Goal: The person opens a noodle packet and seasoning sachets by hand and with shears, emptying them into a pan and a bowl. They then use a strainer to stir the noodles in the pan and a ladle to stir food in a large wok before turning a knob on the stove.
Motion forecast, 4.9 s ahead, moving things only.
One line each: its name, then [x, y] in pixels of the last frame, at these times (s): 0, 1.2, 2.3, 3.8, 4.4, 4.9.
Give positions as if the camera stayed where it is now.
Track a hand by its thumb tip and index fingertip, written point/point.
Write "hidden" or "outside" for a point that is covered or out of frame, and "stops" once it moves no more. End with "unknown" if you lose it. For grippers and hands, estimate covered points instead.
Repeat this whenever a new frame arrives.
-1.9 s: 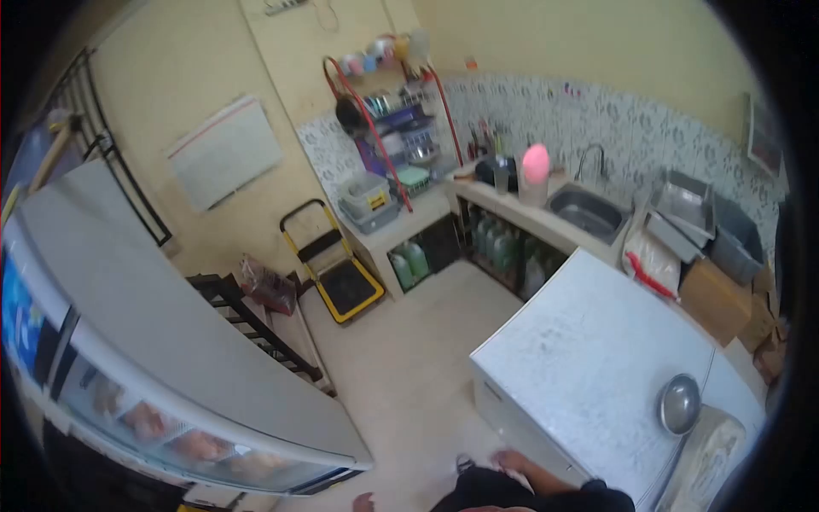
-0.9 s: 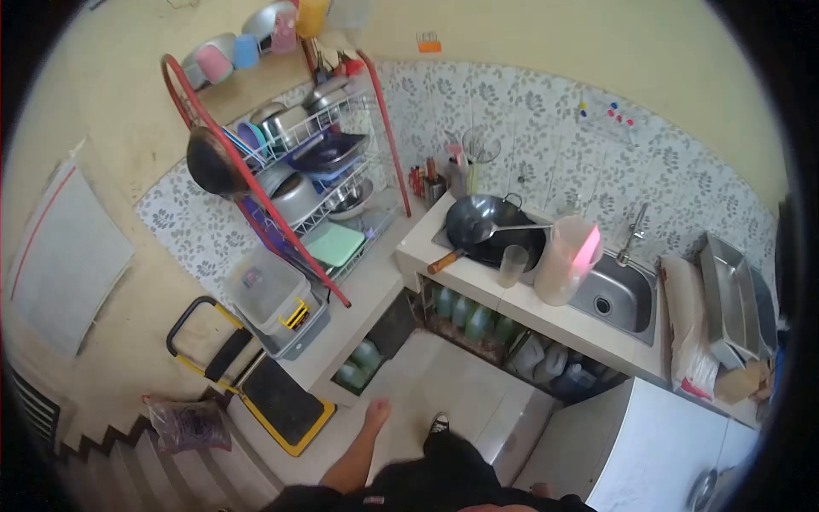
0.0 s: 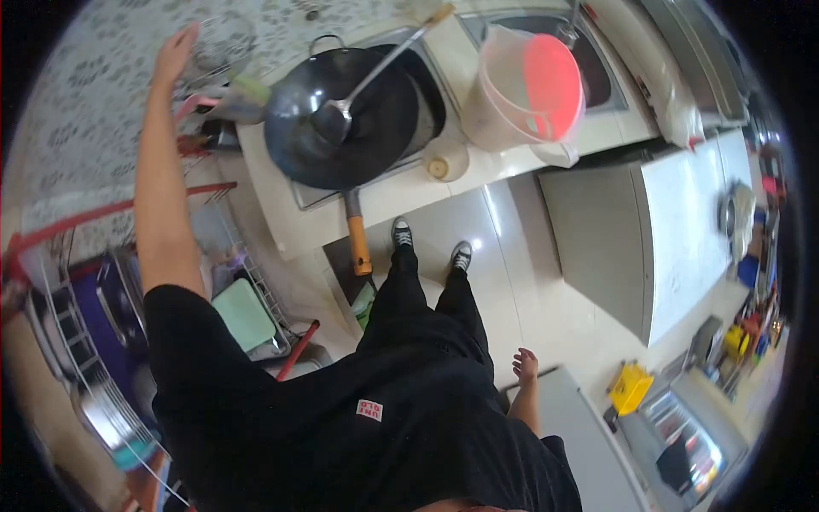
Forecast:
wire basket strainer: [220, 46] [669, 409] [729, 360] [765, 271] [774, 232] hidden
left hand: [190, 28]/[191, 32] [700, 393]/[688, 402] [741, 379]/[743, 368] unknown
right hand: [523, 351]/[519, 348] [644, 422]/[653, 419] [713, 381]/[710, 380] [762, 286]/[760, 286] [773, 251]/[771, 251] [779, 224]/[778, 222]

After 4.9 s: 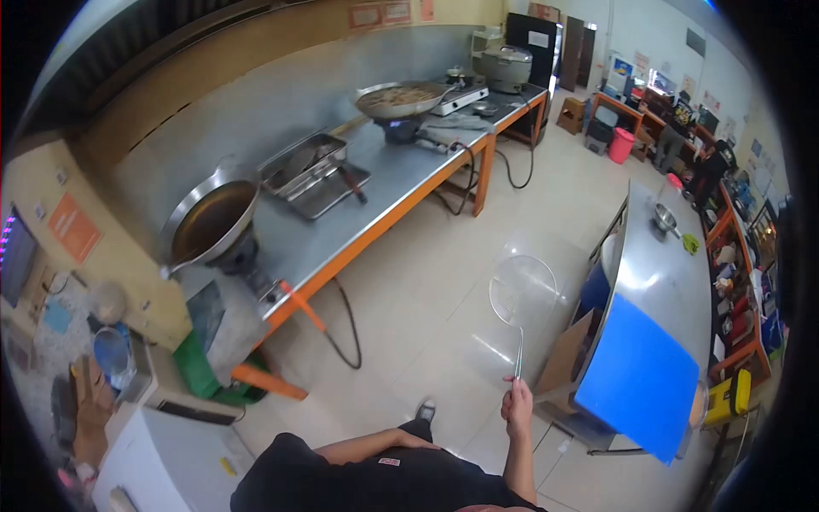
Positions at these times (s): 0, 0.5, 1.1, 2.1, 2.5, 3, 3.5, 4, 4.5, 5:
wire basket strainer: [523, 297] [586, 222] [568, 124] [512, 65] [472, 60] [468, 62] [468, 63] [465, 69] stops
left hand: [437, 450]/[437, 455] [477, 328]/[473, 329] [552, 193]/[549, 203] [536, 116]/[537, 120] [520, 165]/[520, 168] [541, 157]/[540, 161] [524, 148]/[523, 152] [531, 149]/[530, 151] [532, 149]/[532, 153] [554, 171]/[553, 173]
right hand: [517, 381]/[507, 382] [578, 276]/[573, 278] [586, 156]/[585, 157] [536, 80]/[533, 78] [493, 63]/[490, 62] [490, 61]/[486, 61] [491, 61]/[488, 62] [489, 69]/[485, 66] [488, 73]/[484, 71] [510, 79]/[512, 85]

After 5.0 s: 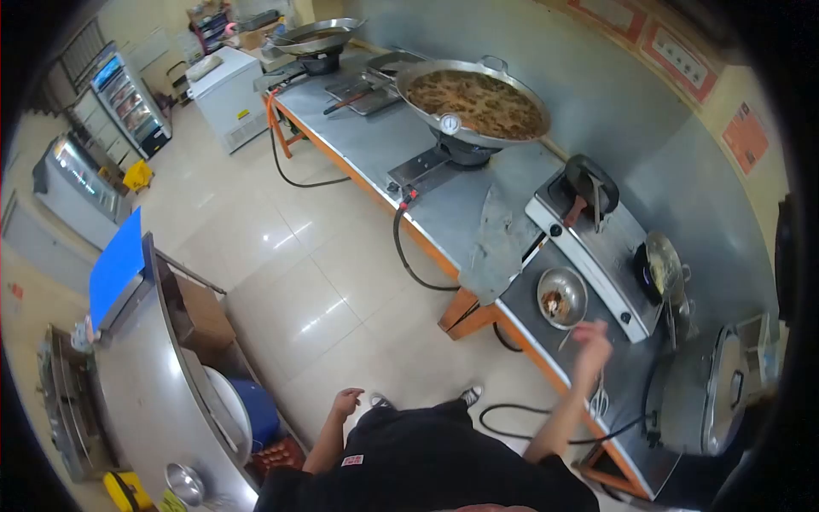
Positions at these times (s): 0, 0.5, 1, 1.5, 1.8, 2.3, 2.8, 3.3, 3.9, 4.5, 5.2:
fine mesh skimmer ladle: [394, 67] [394, 67] [394, 67] [394, 67] [394, 67] [394, 64] [394, 54] [410, 19] [472, 72] [460, 94] [480, 79]
left hand: [361, 393]/[363, 393] [275, 333]/[282, 333] [229, 303]/[235, 304] [204, 236]/[208, 241] [204, 185]/[206, 191] [227, 149]/[230, 155] [228, 135]/[231, 140] [240, 137]/[243, 141] [259, 141]/[262, 146] [252, 152]/[255, 157] [253, 144]/[256, 149]
right hand: [598, 325]/[580, 332] [310, 229]/[306, 231] [253, 147]/[254, 148] [299, 121]/[303, 118] [324, 95]/[330, 87] [350, 83]/[359, 75] [351, 60]/[358, 59] [350, 40]/[359, 39] [410, 80]/[417, 83] [421, 85]/[413, 82] [427, 85]/[425, 90]

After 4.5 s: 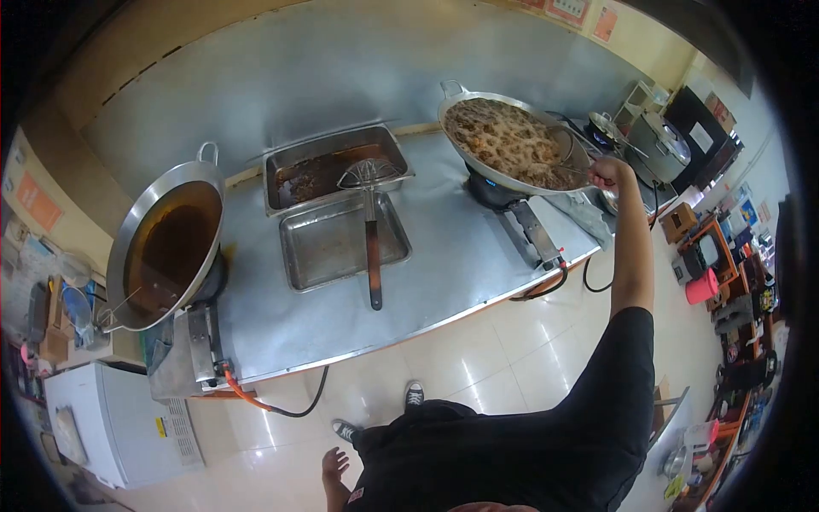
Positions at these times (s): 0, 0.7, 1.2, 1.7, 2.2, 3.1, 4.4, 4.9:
fine mesh skimmer ladle: [561, 150] [547, 122] [530, 118] [482, 114] [471, 131] [490, 163] [496, 121] [502, 101]
left hand: [334, 449]/[337, 447] [319, 445]/[321, 442] [322, 448]/[326, 446] [319, 434]/[323, 431] [336, 440]/[338, 439] [331, 445]/[342, 444] [322, 448]/[327, 446] [325, 441]/[328, 439]
right hand: [588, 170]/[593, 173] [582, 166]/[582, 171] [590, 167]/[588, 161] [568, 162]/[562, 141] [561, 181]/[557, 173] [556, 184]/[554, 179] [554, 159]/[554, 165] [570, 162]/[559, 156]

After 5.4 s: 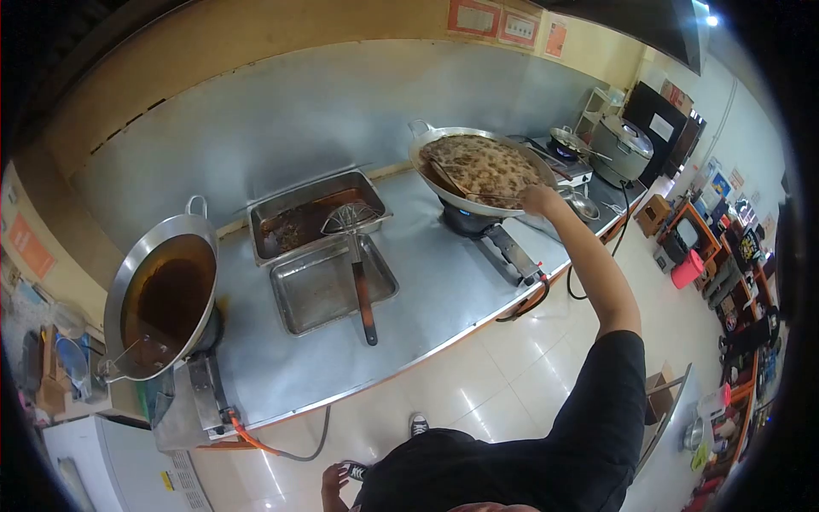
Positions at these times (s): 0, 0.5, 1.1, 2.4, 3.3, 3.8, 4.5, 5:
fine mesh skimmer ladle: [448, 179] [460, 182] [431, 168] [487, 163] [500, 167] [483, 136] [428, 172] [443, 172]
left hand: [337, 464]/[343, 464] [351, 484]/[356, 482] [333, 487]/[336, 484] [310, 492]/[315, 489] [321, 497]/[326, 494] [321, 486]/[326, 484] [338, 485]/[341, 483] [332, 477]/[335, 476]
right hand: [526, 204]/[525, 204] [514, 193]/[514, 189] [501, 188]/[496, 187] [537, 219]/[529, 213] [542, 223]/[532, 215] [529, 194]/[523, 193] [479, 202]/[480, 198] [489, 191]/[493, 188]

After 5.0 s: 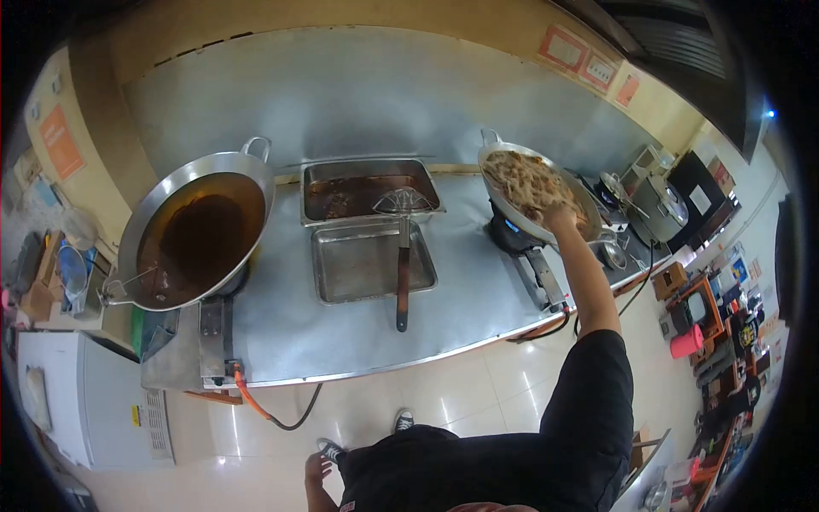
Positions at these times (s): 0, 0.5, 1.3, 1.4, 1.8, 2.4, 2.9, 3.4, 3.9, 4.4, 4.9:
fine mesh skimmer ladle: [512, 186] [507, 188] [518, 175] [522, 177] [522, 178] [524, 181] [533, 172] [486, 147] [373, 199] [360, 208] [360, 208]
left hand: [321, 453]/[322, 452] [318, 464]/[322, 464] [314, 466]/[317, 465] [313, 470]/[315, 470] [298, 455]/[302, 452] [299, 466]/[302, 466] [303, 469]/[307, 468] [296, 474]/[300, 472] [285, 494]/[289, 492] outside outside
right hand: [549, 215]/[552, 213] [563, 217]/[563, 215] [560, 214]/[557, 222] [562, 219]/[558, 223] [588, 240]/[583, 238] [569, 240]/[563, 235] [569, 237]/[564, 232] [540, 223]/[531, 218] [417, 265]/[411, 257] [249, 401]/[251, 401] [215, 385]/[223, 386]

